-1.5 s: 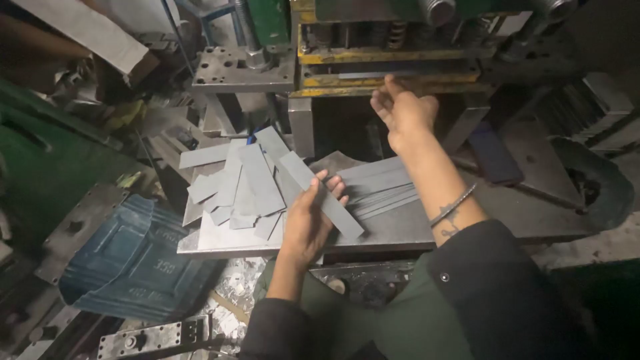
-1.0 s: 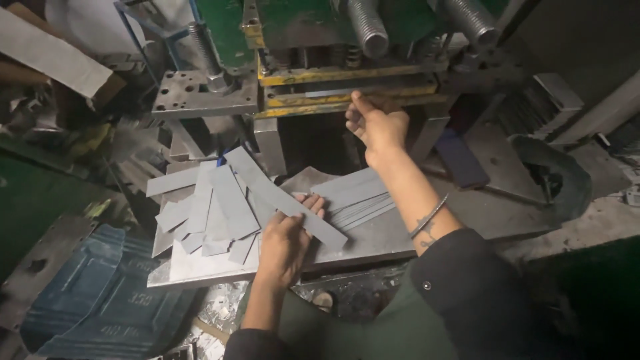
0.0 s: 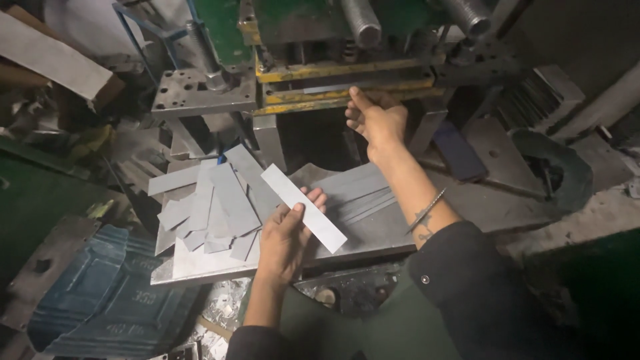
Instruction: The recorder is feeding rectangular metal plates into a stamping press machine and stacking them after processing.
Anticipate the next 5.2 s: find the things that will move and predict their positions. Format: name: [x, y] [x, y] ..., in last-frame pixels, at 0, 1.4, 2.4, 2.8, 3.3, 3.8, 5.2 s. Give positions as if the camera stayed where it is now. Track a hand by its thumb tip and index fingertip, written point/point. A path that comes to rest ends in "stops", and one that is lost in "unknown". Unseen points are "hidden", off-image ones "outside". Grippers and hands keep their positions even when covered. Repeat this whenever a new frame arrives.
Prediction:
grey metal plate: [348, 89] hidden [349, 181] [349, 181] [349, 181] [349, 181] hidden
grey metal plate: [304, 208] [320, 174] [346, 89] [345, 87] [346, 87] hidden [341, 184]
grey metal plate: hidden [307, 211] [305, 210] [304, 209] [303, 210] [302, 212] [335, 88]
left hand: [300, 206]/[301, 190] [300, 198]/[305, 192] [288, 197]/[296, 189] [289, 198]/[294, 190] [288, 197]/[294, 189] [291, 195]/[296, 190] [278, 190]/[294, 189]
right hand: [354, 89]/[362, 98] [329, 187]/[326, 185] [350, 88]/[353, 101] [349, 88]/[356, 113] [349, 87]/[357, 115] [352, 87]/[352, 91] [347, 92]/[345, 93]

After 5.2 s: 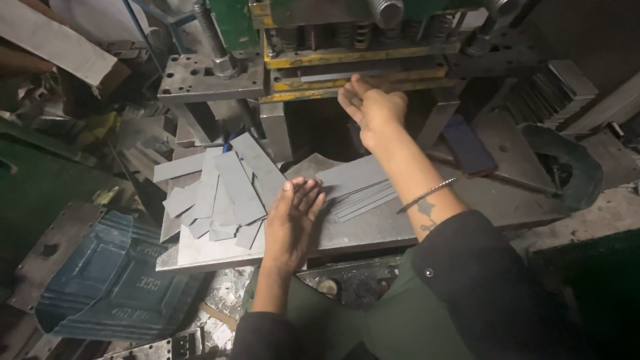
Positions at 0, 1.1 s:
grey metal plate: [346, 75] [354, 102]
right hand: [358, 80]/[357, 81] [370, 103]/[369, 111]

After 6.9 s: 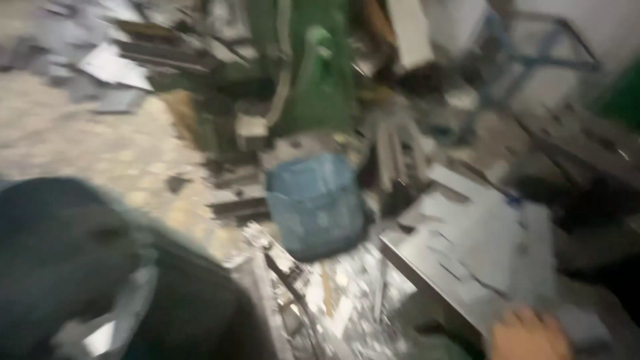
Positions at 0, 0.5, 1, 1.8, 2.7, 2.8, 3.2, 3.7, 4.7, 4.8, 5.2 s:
stack of grey metal plates: hidden hidden [440, 267] [316, 252] [313, 257] [314, 256] [312, 258] [310, 254] [317, 244] [317, 249] [316, 251]
grey metal plate: hidden hidden hidden [343, 247] [357, 121] [360, 121] [360, 123] hidden hidden hidden [378, 254]
grey metal plate: hidden hidden hidden hidden hidden hidden hidden hidden hidden [337, 242] [361, 137]
right hand: [495, 324]/[495, 327] [572, 326]/[568, 343] [484, 320]/[470, 315] [355, 236]/[351, 238] [366, 126]/[364, 127] [370, 126]/[368, 128] [370, 126]/[370, 131] [373, 124]/[375, 125] [352, 239]/[349, 233] [343, 237]/[341, 233] [374, 149]/[379, 150]

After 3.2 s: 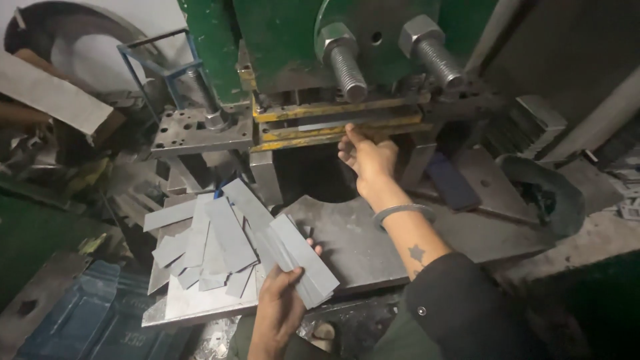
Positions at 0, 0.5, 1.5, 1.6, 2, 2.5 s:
stack of grey metal plates: [299, 261] [297, 257] [304, 247] [304, 251] stops
grey metal plate: [342, 124] hidden hidden hidden [365, 254] [365, 254]
grey metal plate: hidden hidden hidden [324, 243] [343, 138] [344, 127]
left hand: [300, 274]/[302, 243] [301, 274]/[300, 241] [310, 257]/[301, 239] stops
right hand: [352, 127]/[352, 132] [354, 125]/[356, 127] [338, 240]/[335, 235] [330, 238]/[328, 234] [357, 150]/[362, 151] [355, 135]/[355, 132]

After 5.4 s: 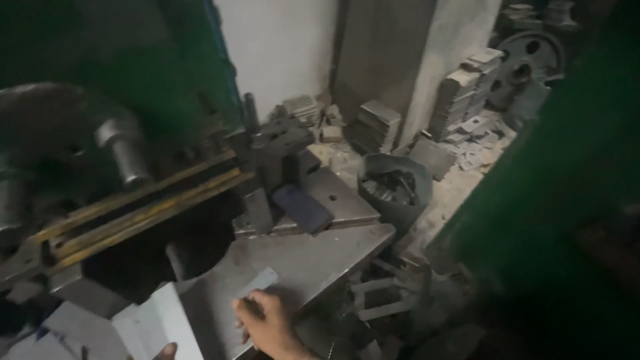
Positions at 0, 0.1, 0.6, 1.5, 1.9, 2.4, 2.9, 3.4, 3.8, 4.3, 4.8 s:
stack of grey metal plates: [160, 328] [167, 336] [143, 356] outside outside outside outside outside outside outside outside
grey metal plate: hidden hidden [162, 355] [115, 242] [111, 244] [114, 243] [142, 300] outside stops
grey metal plate: hidden hidden hidden hidden outside outside outside outside [100, 342] [86, 260] [92, 257]
left hand: [186, 349]/[174, 332] [181, 354]/[168, 339] [162, 356]/[154, 354] outside outside/[168, 357] outside outside outside/[151, 359] outside outside/[172, 349] outside/[166, 355]
right hand: [236, 309]/[239, 318] [212, 320]/[218, 322] [170, 337]/[178, 321] [179, 226]/[179, 220] [163, 223]/[166, 225] [166, 222]/[173, 223] [184, 218]/[180, 215] [228, 335]/[229, 341] [198, 287]/[199, 282] [166, 229]/[169, 228] [162, 224]/[172, 225]

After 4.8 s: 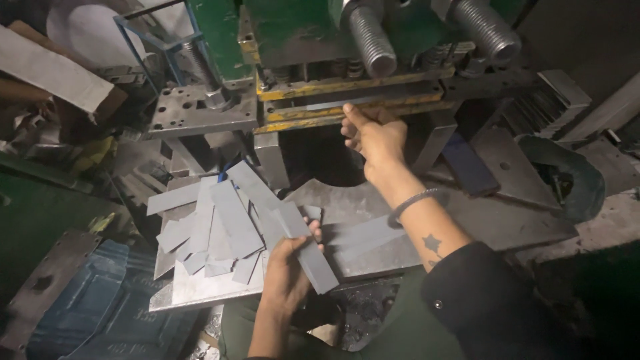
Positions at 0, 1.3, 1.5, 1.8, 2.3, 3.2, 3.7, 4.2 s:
grey metal plate: [349, 103] [375, 187] [378, 236] [378, 236] [378, 236] [378, 236] [378, 236] hidden
grey metal plate: hidden hidden hidden [326, 230] [346, 106] [353, 105] [365, 167] [377, 229]
left hand: [303, 243]/[306, 223] [306, 236]/[307, 222] [312, 237]/[308, 228] [316, 236]/[312, 227] [315, 235]/[315, 224] [311, 243]/[312, 224] [316, 239]/[310, 226] [319, 239]/[311, 230]
right hand: [349, 109]/[354, 114] [380, 195]/[377, 196] [380, 222]/[377, 231] [333, 225]/[333, 225] [362, 112]/[366, 116] [362, 106]/[364, 112] [366, 107]/[365, 105] [389, 225]/[389, 231]

